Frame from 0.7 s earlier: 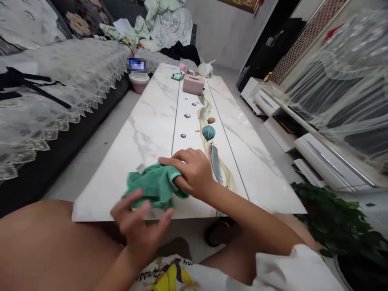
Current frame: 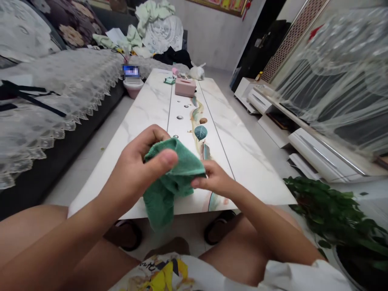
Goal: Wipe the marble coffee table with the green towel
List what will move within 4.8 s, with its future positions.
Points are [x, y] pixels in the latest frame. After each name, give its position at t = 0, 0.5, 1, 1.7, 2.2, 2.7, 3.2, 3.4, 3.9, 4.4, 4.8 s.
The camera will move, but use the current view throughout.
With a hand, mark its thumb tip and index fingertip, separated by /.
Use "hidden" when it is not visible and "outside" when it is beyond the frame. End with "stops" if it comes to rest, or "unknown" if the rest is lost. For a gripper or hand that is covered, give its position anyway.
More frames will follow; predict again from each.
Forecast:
green towel: [169, 178] [157, 182] [167, 169] [185, 136] [189, 178] [192, 162] [192, 143] [194, 162] [193, 149] [194, 145] [198, 142]
left hand: [181, 151]/[167, 157] [149, 145]/[147, 149] unknown
right hand: [183, 182]/[189, 181] [174, 214]/[168, 202] [202, 147]/[207, 147] [231, 157]/[231, 158] [197, 171]/[198, 158] [197, 146]/[196, 137] [196, 140]/[194, 133] [201, 183]/[194, 168] [198, 140]/[192, 135] [213, 163]/[213, 164] [227, 134]/[229, 139]

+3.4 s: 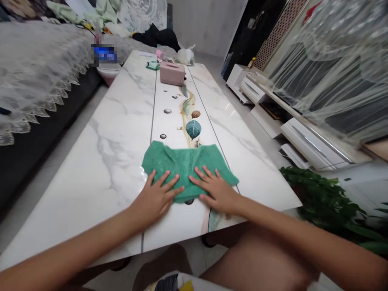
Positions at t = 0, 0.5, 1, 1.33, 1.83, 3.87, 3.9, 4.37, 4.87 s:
green towel: [187, 168] [185, 150] [185, 146] [190, 144] [185, 123] [168, 195] [166, 198] [168, 178] [168, 169]
left hand: [171, 192]/[183, 185] [182, 142]/[186, 138] [176, 164]/[175, 160] [173, 147]/[174, 148] outside unknown
right hand: [196, 193]/[188, 175] [190, 140]/[183, 133] [209, 166]/[209, 167] [227, 133]/[229, 138] [363, 58]/[378, 61] [264, 192]/[260, 197] [257, 181]/[254, 185] [182, 185]/[178, 168] [160, 173]/[150, 170]

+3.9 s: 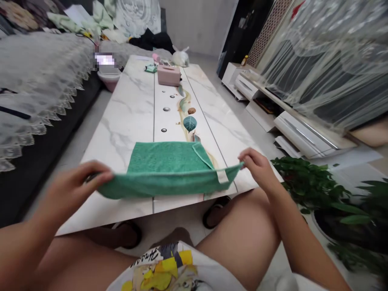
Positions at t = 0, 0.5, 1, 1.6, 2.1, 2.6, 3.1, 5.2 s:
green towel: [170, 171] [171, 162] [170, 156] [173, 156] [180, 152] [196, 129] [168, 100] [161, 162]
left hand: [119, 161]/[116, 165] [125, 143]/[124, 141] unknown
right hand: [240, 157]/[238, 161] [182, 166]/[178, 154] [164, 159]/[155, 158] [183, 153]/[182, 144] [218, 122]/[218, 123] [228, 61]/[226, 69] [244, 95]/[239, 104] [183, 160]/[182, 151]

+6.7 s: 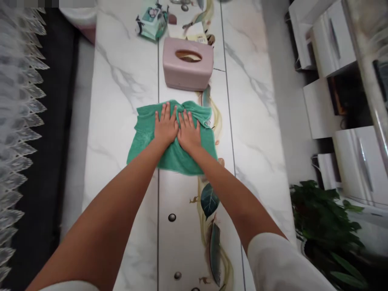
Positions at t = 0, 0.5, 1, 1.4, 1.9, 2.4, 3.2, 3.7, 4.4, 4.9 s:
green towel: [174, 138] [166, 261] [143, 146] [124, 287] [150, 187] [182, 206] [210, 137] [225, 266] [254, 191] [243, 231]
left hand: [175, 124]/[175, 109] [163, 263]/[166, 243] [141, 134]/[139, 120] [131, 289]/[133, 270] [155, 172]/[149, 161] [188, 220]/[190, 205] [223, 138]/[223, 125] [232, 267]/[231, 249] [262, 202]/[264, 187] [245, 215]/[248, 202]
right hand: [182, 126]/[182, 116] [166, 266]/[160, 250] [146, 135]/[148, 122] outside/[126, 274] [158, 166]/[148, 154] [193, 217]/[188, 198] [225, 136]/[226, 123] [244, 258]/[238, 236] [264, 198]/[264, 183] [246, 212]/[250, 196]

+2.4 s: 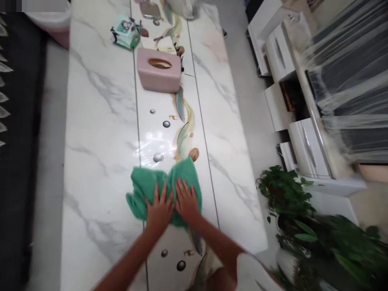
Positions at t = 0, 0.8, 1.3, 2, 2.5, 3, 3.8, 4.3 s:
green towel: [166, 194] [186, 132] [208, 241] [227, 174] [220, 207] [199, 143] [168, 143] [177, 234]
left hand: [172, 206]/[174, 194] [197, 131]/[197, 121] [215, 242]/[214, 228] [234, 181]/[234, 169] [221, 194]/[223, 184] [195, 145]/[194, 134] [157, 135]/[155, 134] [162, 236]/[165, 230]
right hand: [176, 202]/[172, 187] [200, 130]/[199, 119] [222, 230]/[218, 214] [235, 179]/[234, 167] [222, 192]/[225, 179] [198, 140]/[199, 129] [163, 136]/[163, 125] [172, 235]/[169, 223]

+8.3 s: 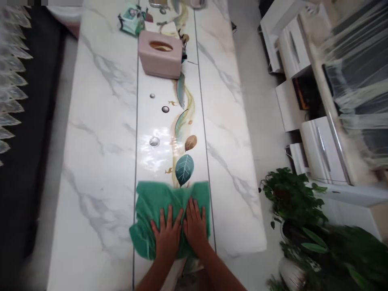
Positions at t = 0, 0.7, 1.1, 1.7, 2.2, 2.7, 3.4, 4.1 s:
green towel: [172, 217] [193, 145] [206, 229] [224, 148] [227, 215] [198, 152] [170, 202] [177, 176]
left hand: [179, 221]/[181, 205] [204, 143]/[202, 131] [209, 244]/[212, 230] [233, 143]/[233, 130] [226, 224]/[232, 212] [194, 151]/[198, 141] [164, 211]/[169, 198] [153, 168]/[151, 168]
right hand: [182, 213]/[179, 197] [206, 134]/[205, 122] [219, 224]/[215, 207] [238, 130]/[237, 119] [236, 216]/[243, 202] [205, 140]/[210, 131] [172, 207]/[172, 193] [194, 152]/[191, 151]

